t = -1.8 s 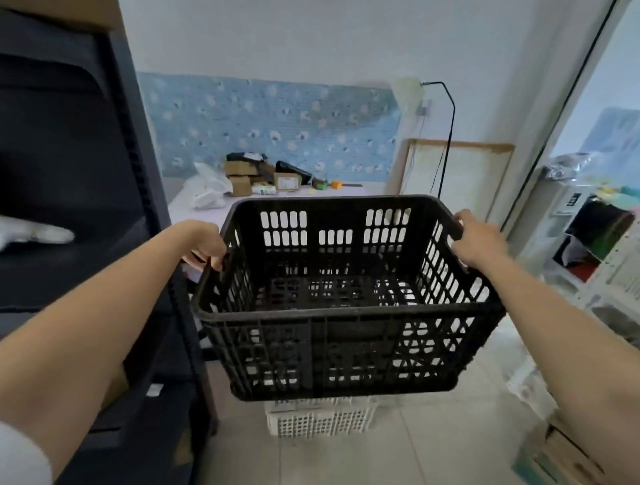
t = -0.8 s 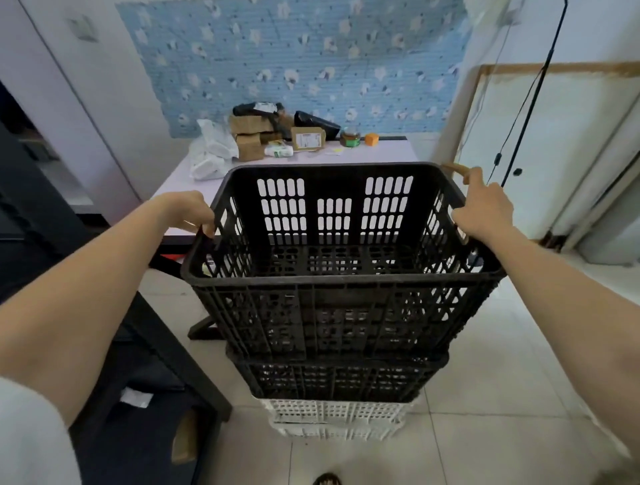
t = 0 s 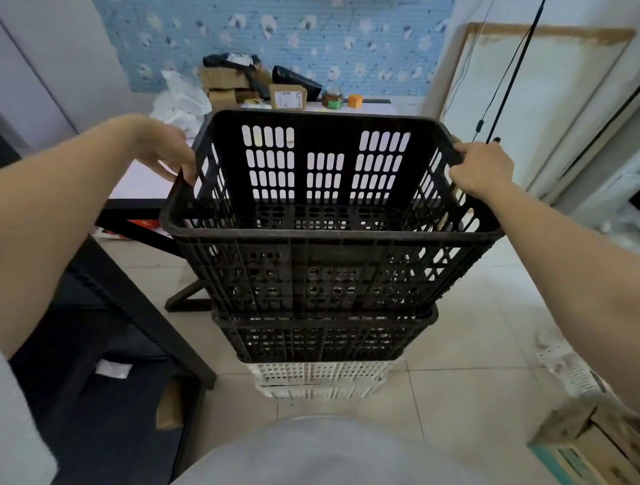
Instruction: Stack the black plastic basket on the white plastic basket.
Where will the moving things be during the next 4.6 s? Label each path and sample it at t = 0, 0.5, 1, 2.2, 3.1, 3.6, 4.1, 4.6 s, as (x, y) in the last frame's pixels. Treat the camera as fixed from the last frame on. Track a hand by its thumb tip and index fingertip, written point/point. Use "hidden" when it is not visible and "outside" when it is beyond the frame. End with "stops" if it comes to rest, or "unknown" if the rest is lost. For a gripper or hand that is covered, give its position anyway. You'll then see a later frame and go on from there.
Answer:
black plastic basket: (328, 218) (329, 220) (331, 223) (341, 225) (318, 208) stops
left hand: (189, 181)/(193, 176) (188, 184)/(192, 178) (188, 188)/(192, 183) (161, 226)/(131, 234) (175, 380)/(150, 349) (259, 330)/(220, 299) (256, 321)/(232, 308) (256, 323)/(231, 308)
right hand: (460, 170)/(452, 146) (463, 176)/(455, 150) (462, 177)/(453, 153) (456, 201)/(460, 177) (484, 335)/(483, 318) (420, 318)/(427, 303) (414, 314)/(420, 299) (414, 315)/(423, 299)

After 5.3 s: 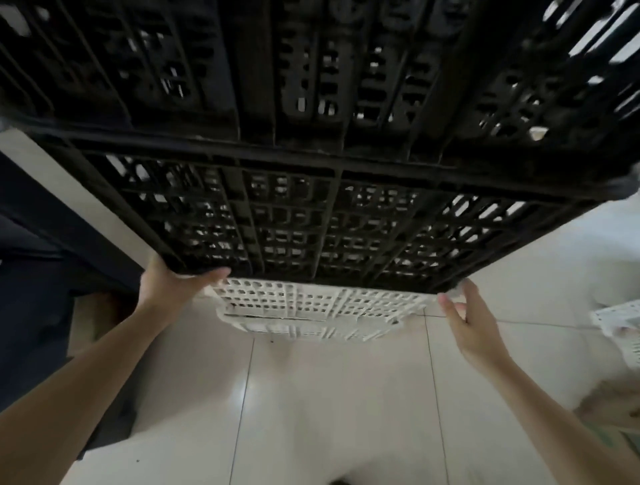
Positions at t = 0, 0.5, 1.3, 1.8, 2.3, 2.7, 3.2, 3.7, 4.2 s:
left hand: (227, 271)/(184, 244) (225, 269)/(187, 249) (234, 306)/(194, 269) (231, 331)/(202, 291) (248, 326)/(225, 289) (249, 326)/(228, 289) (247, 327)/(230, 302) (248, 330)/(223, 304) (161, 237)/(96, 176)
right hand: (436, 293)/(449, 273) (429, 282)/(446, 267) (426, 308)/(457, 284) (392, 318)/(401, 312) (399, 311)/(410, 305) (401, 313)/(411, 310) (401, 312)/(411, 309) (399, 317)/(404, 310) (501, 306)/(543, 258)

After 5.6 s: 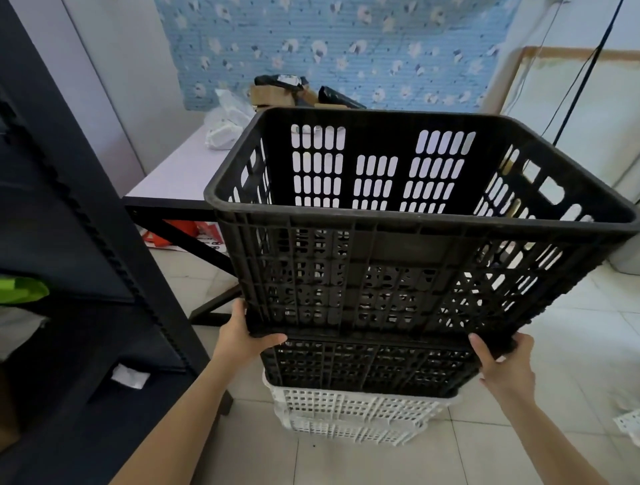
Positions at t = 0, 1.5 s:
left hand: (283, 337)/(256, 302) (298, 314)/(261, 285)
right hand: (469, 337)/(500, 341) (468, 315)/(494, 293)

